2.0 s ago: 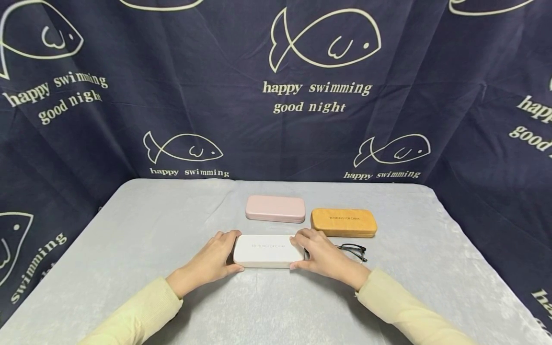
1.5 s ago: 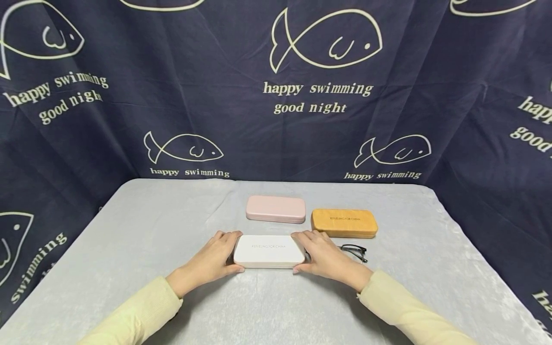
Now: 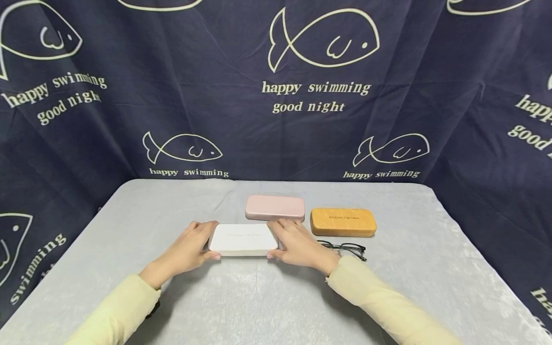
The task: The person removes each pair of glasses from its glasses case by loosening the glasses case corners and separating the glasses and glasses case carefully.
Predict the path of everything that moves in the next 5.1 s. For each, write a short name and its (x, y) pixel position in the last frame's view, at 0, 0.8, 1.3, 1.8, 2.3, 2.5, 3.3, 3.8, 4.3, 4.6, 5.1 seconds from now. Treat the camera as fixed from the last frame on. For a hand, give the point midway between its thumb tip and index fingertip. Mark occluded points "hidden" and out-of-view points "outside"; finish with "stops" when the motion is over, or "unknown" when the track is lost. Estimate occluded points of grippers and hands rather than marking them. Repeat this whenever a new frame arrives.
white glasses case: (243, 240) (217, 232) (202, 230) (193, 227) stops
left hand: (223, 242) (196, 235) (182, 233) (174, 230) (172, 230) (171, 230) (177, 226) (198, 217) (225, 215) (238, 214) (248, 208)
right hand: (272, 240) (243, 233) (228, 230) (220, 226) (217, 226) (216, 226) (225, 224) (248, 216) (277, 209) (289, 208) (298, 210)

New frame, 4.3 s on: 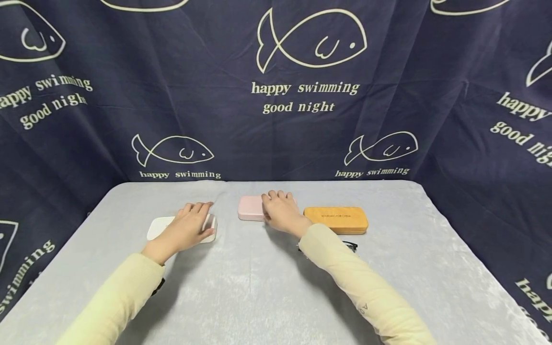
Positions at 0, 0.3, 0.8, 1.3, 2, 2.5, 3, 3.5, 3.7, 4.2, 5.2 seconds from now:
pink glasses case: (265, 208) (265, 208) (265, 208) (266, 208) (266, 208) (267, 208) (266, 208) (265, 212) (264, 214) (260, 222) (256, 236)
left hand: (218, 217) (231, 215) (240, 209) (246, 210) (250, 208) (250, 207) (250, 207) (248, 213) (247, 215) (243, 223) (238, 239)
right hand: (269, 209) (281, 207) (291, 210) (292, 211) (292, 210) (292, 213) (291, 212) (290, 215) (289, 215) (285, 221) (284, 237)

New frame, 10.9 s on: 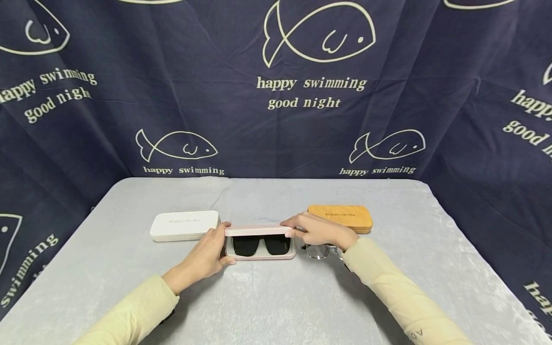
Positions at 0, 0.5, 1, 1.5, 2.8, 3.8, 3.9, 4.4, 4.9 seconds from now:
right hand: (287, 231) (289, 222) (288, 219) (288, 213) (278, 221) (269, 240) stops

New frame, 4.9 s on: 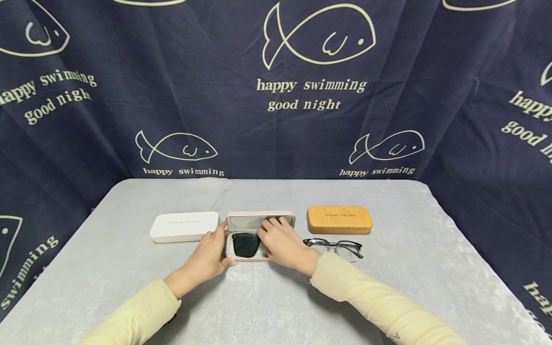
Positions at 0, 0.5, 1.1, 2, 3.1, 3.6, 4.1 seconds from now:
black sunglasses: (260, 244) (259, 244) (260, 244) (262, 241) (293, 242) (307, 244) (319, 248)
right hand: (266, 241) (266, 241) (267, 241) (270, 239) (302, 239) (315, 244) (328, 247)

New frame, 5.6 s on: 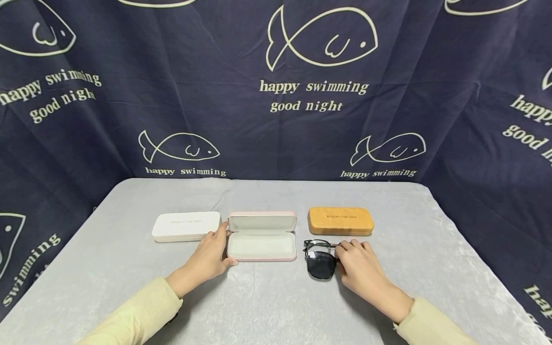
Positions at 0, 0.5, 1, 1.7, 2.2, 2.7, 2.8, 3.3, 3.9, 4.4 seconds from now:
right hand: (345, 263) (347, 268) (348, 270) (345, 265) (327, 250) (312, 236) (310, 233) (301, 216) (291, 209) (289, 214)

